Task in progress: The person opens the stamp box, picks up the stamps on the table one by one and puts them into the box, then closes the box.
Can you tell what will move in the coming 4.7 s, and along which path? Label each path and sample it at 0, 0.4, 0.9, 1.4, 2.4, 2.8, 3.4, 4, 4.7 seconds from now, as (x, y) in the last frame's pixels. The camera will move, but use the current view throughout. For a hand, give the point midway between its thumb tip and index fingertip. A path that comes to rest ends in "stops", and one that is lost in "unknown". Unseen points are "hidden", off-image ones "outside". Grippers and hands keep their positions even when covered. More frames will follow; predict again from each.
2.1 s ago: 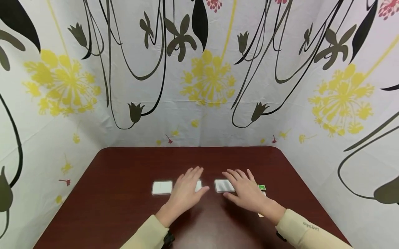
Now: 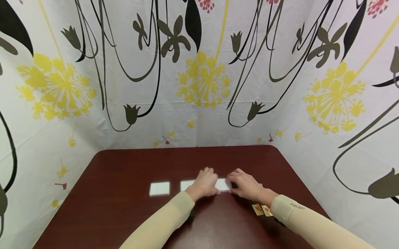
clear plastic box lid: (222, 185) (222, 184) (222, 184) (221, 184) (221, 183) (222, 181) (219, 171) stops
left hand: (221, 190) (221, 188) (220, 188) (220, 188) (222, 186) (221, 183) (219, 172) stops
right hand: (231, 187) (230, 187) (230, 187) (230, 187) (231, 186) (231, 183) (229, 172) stops

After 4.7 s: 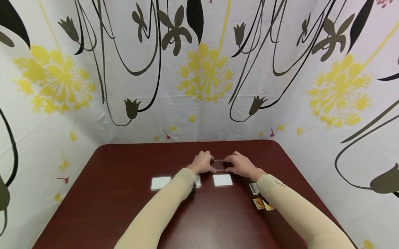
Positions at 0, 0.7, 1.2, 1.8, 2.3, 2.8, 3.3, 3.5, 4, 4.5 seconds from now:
clear plastic box lid: (197, 181) (197, 181) (197, 181) (197, 181) (197, 181) (197, 181) (185, 183) stops
left hand: (219, 166) (218, 165) (214, 162) (205, 166) (198, 173) (191, 181) stops
right hand: (228, 166) (228, 166) (227, 164) (220, 166) (211, 171) (201, 179) (197, 182) stops

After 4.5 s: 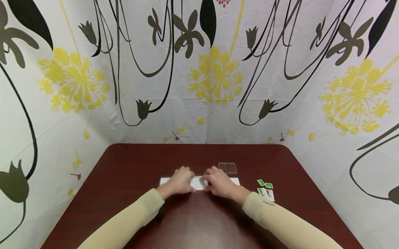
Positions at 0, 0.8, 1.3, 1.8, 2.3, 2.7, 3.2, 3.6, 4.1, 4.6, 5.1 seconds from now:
clear plastic box lid: (198, 183) (198, 182) (199, 181) (198, 175) (200, 167) (199, 164) (200, 168) stops
left hand: (198, 186) (198, 186) (198, 184) (199, 177) (199, 169) (199, 165) (200, 169) (199, 169) (199, 169) (198, 167) (194, 166)
right hand: (207, 185) (207, 185) (206, 182) (207, 176) (207, 169) stops

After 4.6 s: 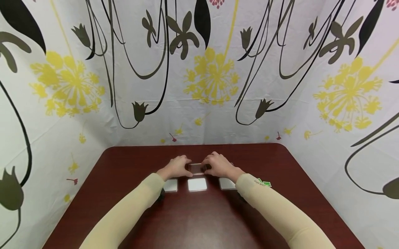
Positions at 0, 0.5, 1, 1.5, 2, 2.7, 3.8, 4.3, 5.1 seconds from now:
left hand: (196, 168) (192, 167) (187, 171) (177, 174) (171, 181) (171, 186) (171, 189) stops
right hand: (206, 170) (205, 168) (197, 171) (187, 176) (178, 184) (177, 188) stops

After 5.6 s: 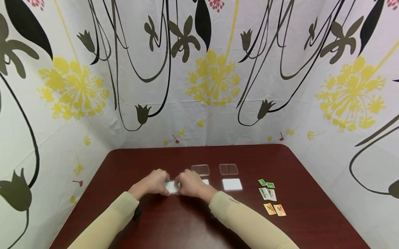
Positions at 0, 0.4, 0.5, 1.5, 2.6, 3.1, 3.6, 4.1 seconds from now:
clear plastic box lid: (172, 187) (172, 186) (172, 186) (172, 166) (174, 173) stops
left hand: (173, 191) (173, 190) (173, 190) (172, 169) (175, 174) (174, 172) (176, 170) (186, 170)
right hand: (180, 190) (180, 189) (180, 188) (180, 169) (182, 174) (182, 172) (186, 171) (196, 166)

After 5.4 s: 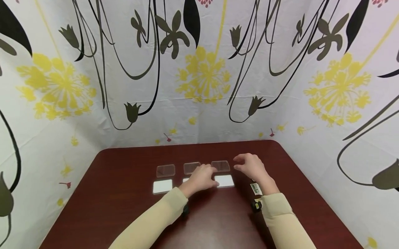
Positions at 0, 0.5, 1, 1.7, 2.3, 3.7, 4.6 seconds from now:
small green stamp: (253, 178) (253, 178) (253, 178) (252, 177) (252, 177) (231, 179) (229, 180)
left hand: (221, 178) (224, 180) (222, 184) stops
right hand: (238, 163) (252, 171) (254, 174) (256, 177) (254, 176) (233, 178) (231, 179)

